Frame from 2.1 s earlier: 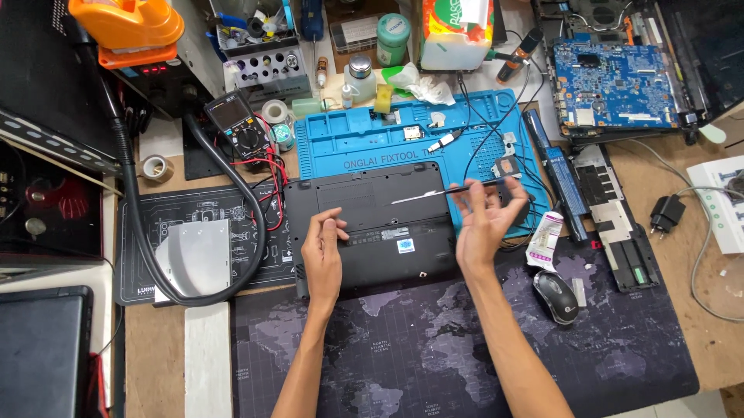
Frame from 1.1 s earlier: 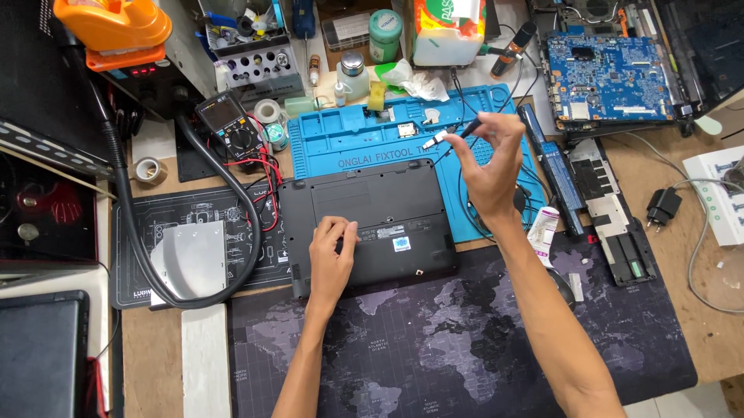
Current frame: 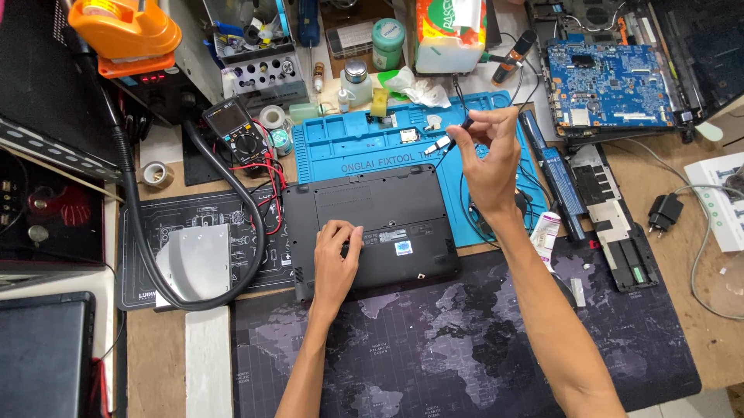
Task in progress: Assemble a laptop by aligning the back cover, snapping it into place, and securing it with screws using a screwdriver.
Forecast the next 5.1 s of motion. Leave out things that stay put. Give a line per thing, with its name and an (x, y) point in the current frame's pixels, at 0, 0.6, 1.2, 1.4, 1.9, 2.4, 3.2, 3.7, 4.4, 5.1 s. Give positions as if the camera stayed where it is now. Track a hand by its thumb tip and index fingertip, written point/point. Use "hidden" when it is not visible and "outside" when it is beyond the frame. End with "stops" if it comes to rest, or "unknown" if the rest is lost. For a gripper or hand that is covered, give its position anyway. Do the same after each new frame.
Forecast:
dark-handled screwdriver: (456, 138) (456, 138) (439, 201) (413, 223) (409, 219) stops
left hand: (359, 229)/(358, 252) (359, 227)/(359, 252) (357, 227)/(360, 248) (357, 225)/(361, 240) (316, 149)/(318, 151) (315, 131)/(315, 132) (307, 135)/(309, 134) (314, 157)/(313, 158) (321, 144)/(324, 136) (311, 136)/(314, 124)
right hand: (457, 126)/(475, 114) (455, 129)/(470, 109) (445, 168)/(459, 139) (404, 191)/(404, 166) (400, 192)/(398, 166) stops

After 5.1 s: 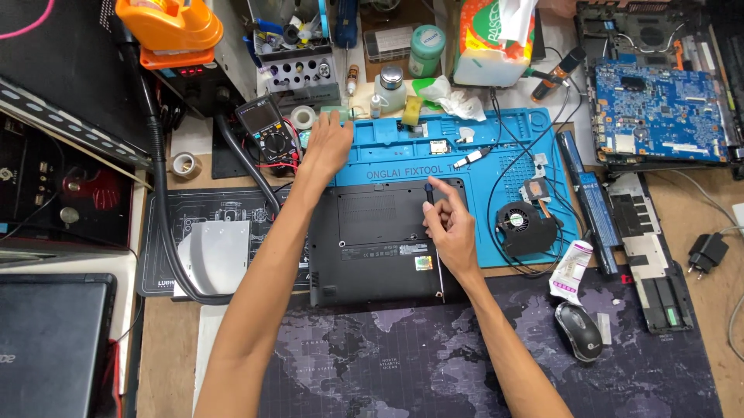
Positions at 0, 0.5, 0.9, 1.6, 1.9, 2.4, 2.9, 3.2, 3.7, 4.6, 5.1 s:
dark-handled screwdriver: (435, 237) (435, 238) (437, 238) (435, 230) (440, 214) (429, 225) (429, 228) (440, 223) (458, 218) (329, 239) (328, 236)
left hand: (339, 141)/(344, 129) (346, 128)/(344, 128) (332, 129)/(339, 130) (350, 170)/(349, 174) (358, 225)/(354, 224) (365, 250)/(365, 252) (360, 250)/(364, 251) (376, 256)/(349, 229) (334, 265)/(315, 245) stops
right hand: (428, 207)/(429, 181) (428, 208)/(429, 182) (430, 208)/(431, 182) (442, 206)/(451, 178) (467, 206)/(471, 193) (458, 217)/(462, 206) (454, 220)/(458, 213) (463, 216)/(495, 194) (479, 210)/(522, 196) (328, 238)/(328, 225) (322, 241)/(319, 231)

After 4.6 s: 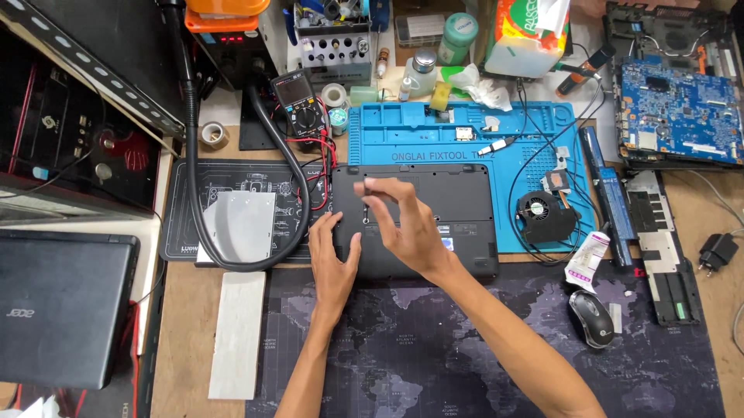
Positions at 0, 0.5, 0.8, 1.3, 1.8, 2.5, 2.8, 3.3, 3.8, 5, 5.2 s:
dark-handled screwdriver: (366, 201) (367, 196) (364, 197) (364, 201) (371, 201) (445, 205) (447, 203) (447, 203) (457, 191) stops
left hand: (358, 235)/(342, 214) (358, 235)/(343, 215) (357, 235)/(343, 215) (358, 235)/(344, 215) (358, 234)/(345, 216) (370, 135)/(367, 132) (368, 109)/(368, 112) (365, 107)/(373, 110) (387, 200)/(387, 205) (400, 215)/(397, 219) (399, 214)/(394, 219)
right hand: (364, 200)/(367, 186) (360, 201)/(361, 189) (363, 198)/(361, 183) (358, 207)/(361, 193) (372, 206)/(374, 191) (449, 186)/(464, 154) (451, 184)/(463, 153) (453, 183)/(466, 154) (477, 178)/(503, 160) (483, 182)/(513, 173) (482, 187)/(514, 180)

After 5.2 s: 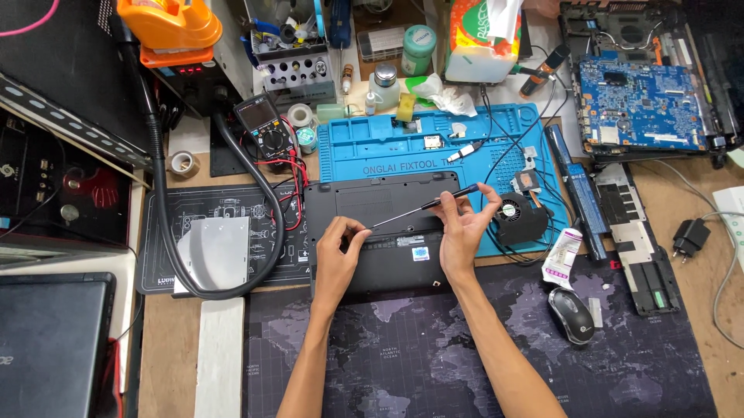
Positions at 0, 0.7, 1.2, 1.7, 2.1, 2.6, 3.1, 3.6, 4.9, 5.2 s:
black laptop: (386, 236) (386, 236) (386, 236) (386, 236) (386, 236) (386, 236) (389, 239) (384, 250) (382, 267) (382, 267)
dark-handled screwdriver: (425, 206) (435, 162) (420, 161) (417, 156) (419, 162) (413, 161) (479, 220) (459, 237) (432, 213) (432, 209)
left hand: (368, 229)/(364, 234) (381, 236)/(368, 217) (380, 236)/(374, 224) (377, 235)/(374, 225) (378, 235)/(374, 226) (376, 234)/(374, 228) (327, 261)/(320, 245) (316, 277)/(308, 249) (343, 126)/(341, 125) (342, 125)/(341, 126)
right hand: (449, 195)/(480, 186) (446, 154)/(462, 130) (421, 159)/(434, 138) (419, 143)/(424, 127) (417, 149)/(435, 134) (412, 149)/(417, 135) (473, 183)/(466, 207) (449, 203)/(451, 229) (448, 188)/(432, 200) (449, 188)/(432, 199)

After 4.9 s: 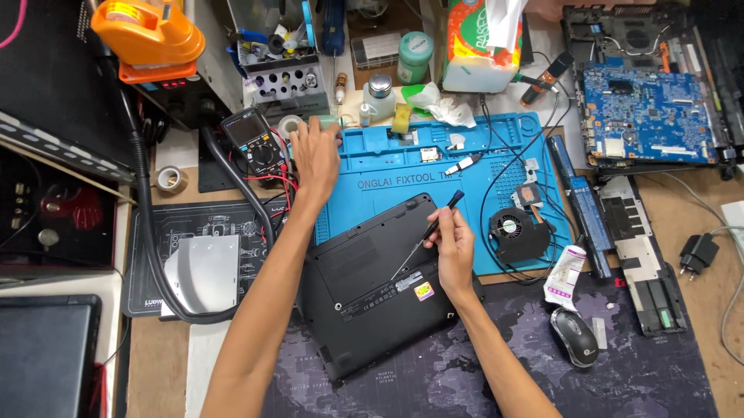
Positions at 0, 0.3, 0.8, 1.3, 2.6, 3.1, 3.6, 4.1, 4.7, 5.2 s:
dark-handled screwdriver: (429, 235) (430, 230) (429, 232) (428, 232) (418, 237) (421, 239) (508, 244) (492, 243) stops
left hand: (337, 139)/(335, 139) (336, 139)/(334, 141) (338, 143)/(334, 140) (338, 140)/(335, 140) (350, 260)/(358, 255) (355, 263)/(367, 255) (379, 272)/(362, 238) (379, 271)/(372, 246) (377, 269)/(377, 250) (377, 268)/(378, 250)
right hand: (446, 209)/(429, 221) (446, 209)/(430, 219) (446, 210)/(428, 221) (446, 210)/(428, 221) (450, 230)/(447, 219) (449, 229)/(447, 222) (519, 243)/(561, 229) (493, 241)/(517, 228) (496, 238)/(522, 234) (501, 233)/(523, 228)

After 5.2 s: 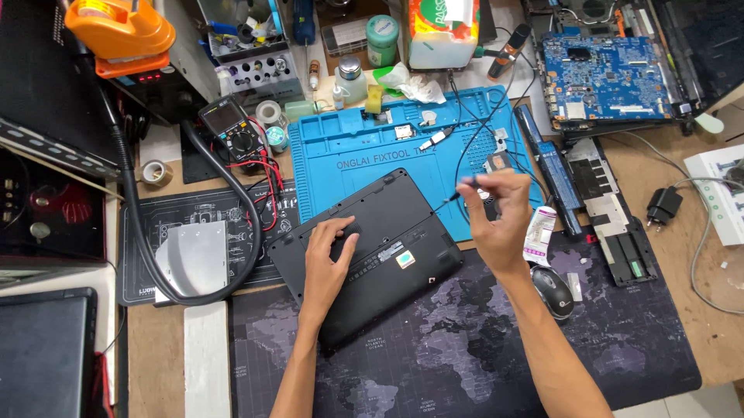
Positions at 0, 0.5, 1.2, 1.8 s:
left hand: (355, 235)/(355, 218) (355, 235)/(356, 218) (400, 230)/(400, 215) (462, 198)/(461, 196)
right hand: (463, 185)/(481, 178) (471, 181)/(482, 175) (471, 182)/(478, 178) (476, 212)/(483, 187)

